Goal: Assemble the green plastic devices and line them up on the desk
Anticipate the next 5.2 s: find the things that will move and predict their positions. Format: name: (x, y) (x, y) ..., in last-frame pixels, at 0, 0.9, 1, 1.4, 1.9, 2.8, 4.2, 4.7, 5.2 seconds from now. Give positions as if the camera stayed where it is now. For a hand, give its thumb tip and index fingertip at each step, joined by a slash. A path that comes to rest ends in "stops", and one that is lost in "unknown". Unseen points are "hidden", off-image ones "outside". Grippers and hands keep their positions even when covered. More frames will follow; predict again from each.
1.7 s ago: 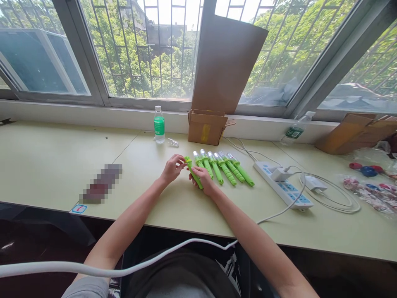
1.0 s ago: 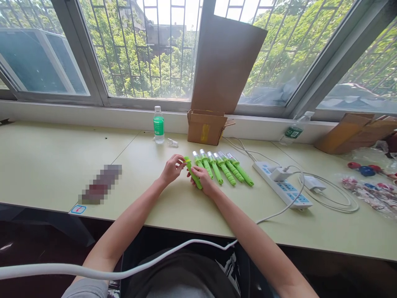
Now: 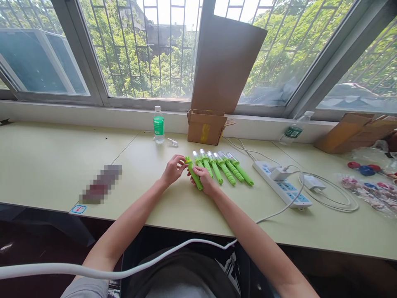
green plastic device handle: (194, 173) (194, 172) (194, 172) (195, 173) (194, 173) (194, 173) (193, 173) (191, 172) (185, 170)
clear plastic cap: (173, 142) (173, 142) (173, 142) (173, 142) (173, 142) (173, 142) hidden (164, 149) (171, 154)
left hand: (187, 166)/(185, 164) (186, 166)/(185, 164) (186, 166)/(185, 164) (186, 166)/(186, 164) (186, 166)/(186, 164) (184, 166)/(184, 165) (167, 153)/(171, 148) (167, 147)/(163, 142) (178, 152)/(172, 150)
right hand: (192, 168)/(189, 172) (192, 167)/(190, 170) (192, 168)/(190, 171) (189, 169)/(190, 171) (192, 166)/(189, 171) (193, 167)/(189, 171) (192, 167)/(188, 170) (189, 168)/(186, 171) (183, 176)/(184, 172)

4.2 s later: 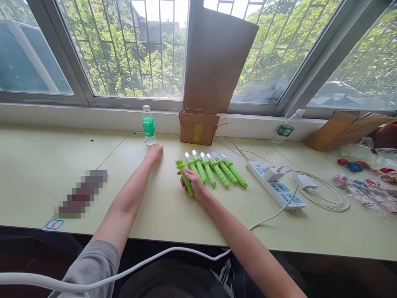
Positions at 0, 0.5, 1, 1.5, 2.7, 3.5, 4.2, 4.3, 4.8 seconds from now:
green plastic device handle: (185, 177) (182, 176) (176, 175) (178, 174) stops
clear plastic cap: hidden (153, 152) (160, 158) (158, 161) (162, 162) stops
small white and red insert: hidden hidden hidden hidden hidden hidden (141, 147) (144, 148) (163, 158)
left hand: (158, 155)/(163, 150) (156, 149)/(152, 144) (167, 155)/(161, 153) (157, 152)/(152, 153) (145, 147)/(141, 143) (145, 141)/(145, 140) (136, 144)/(137, 145) (138, 144)/(139, 146) (160, 152)/(162, 154)
right hand: (183, 171)/(179, 174) (180, 172)/(177, 175) (173, 181)/(175, 176) (175, 179)/(177, 175) (177, 176)/(178, 175) (178, 175)/(179, 174) (177, 176)/(179, 174) stops

